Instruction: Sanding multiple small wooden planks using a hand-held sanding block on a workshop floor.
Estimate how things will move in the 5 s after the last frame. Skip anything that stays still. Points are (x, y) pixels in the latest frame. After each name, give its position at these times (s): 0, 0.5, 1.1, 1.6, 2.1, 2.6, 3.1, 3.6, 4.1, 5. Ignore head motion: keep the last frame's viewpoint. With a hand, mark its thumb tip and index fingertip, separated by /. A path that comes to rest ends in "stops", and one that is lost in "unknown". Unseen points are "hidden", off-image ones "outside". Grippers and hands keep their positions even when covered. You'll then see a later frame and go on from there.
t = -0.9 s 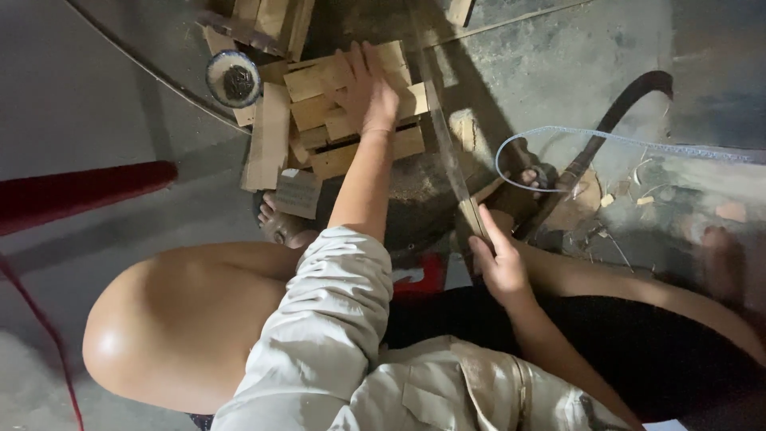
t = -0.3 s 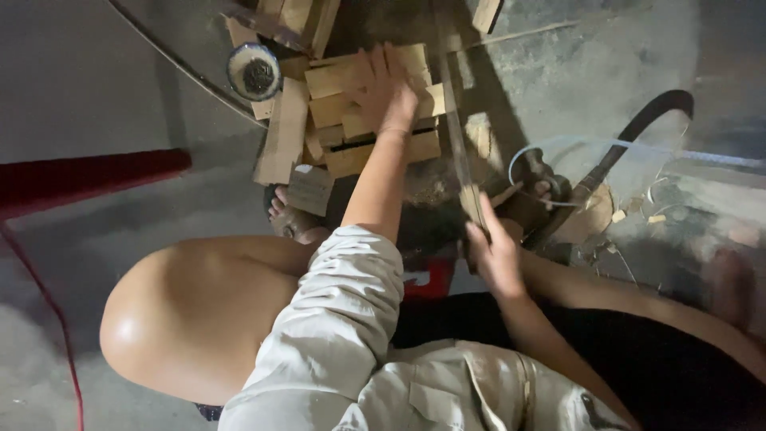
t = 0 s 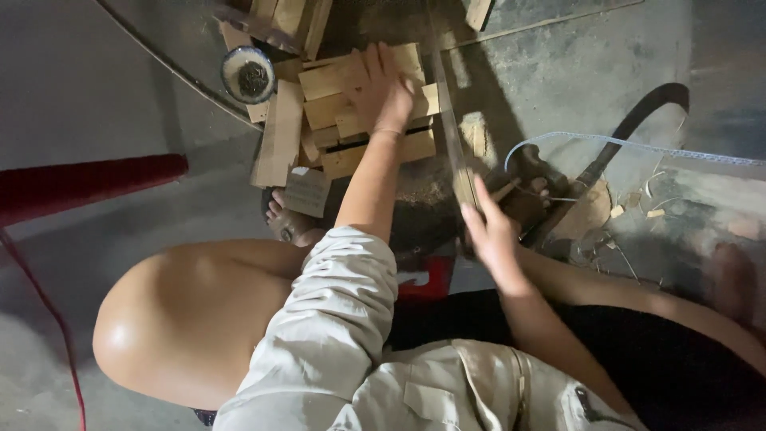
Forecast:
hand saw with wooden handle: (450, 120) (457, 161) (456, 146) (465, 145) (467, 144) (475, 142) (473, 142) (466, 144) (456, 142) (450, 144)
small notched wooden plank: (387, 111) (388, 111) (381, 112) (389, 90) (394, 102) (402, 94) (396, 91) (388, 95) (384, 97) (383, 102)
left hand: (399, 74)/(379, 44) (399, 70)/(379, 41) (419, 89)/(400, 56) (414, 85)/(404, 86) (408, 74)/(423, 72) (417, 69)/(413, 85) (392, 72)/(406, 72) (407, 91)/(406, 82) (405, 102)/(399, 74) (397, 66)/(371, 41)
right hand: (465, 207)/(477, 178) (476, 252)/(487, 221) (483, 237)/(493, 208) (486, 244)/(499, 210) (485, 241)/(498, 209) (489, 242)/(505, 208) (487, 241)/(503, 208) (482, 239)/(497, 206) (477, 236)/(491, 205) (471, 238)/(483, 208)

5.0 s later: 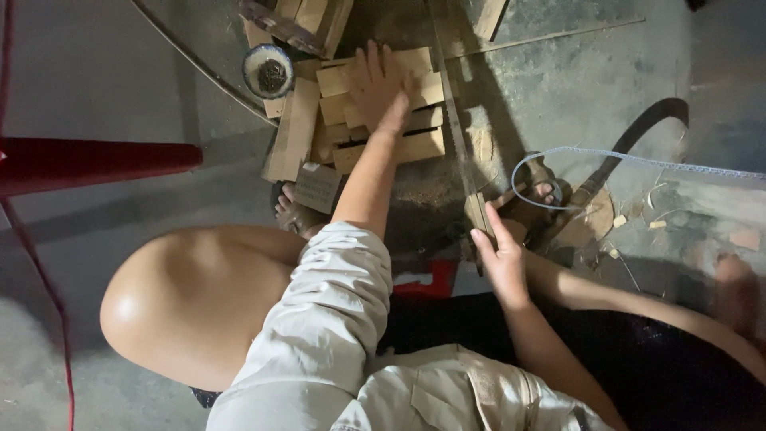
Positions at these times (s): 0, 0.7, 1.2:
hand saw with wooden handle: (458, 141) (450, 110) (452, 133)
right hand: (476, 233)/(489, 205) (459, 196)/(474, 168) (463, 224)/(476, 197)

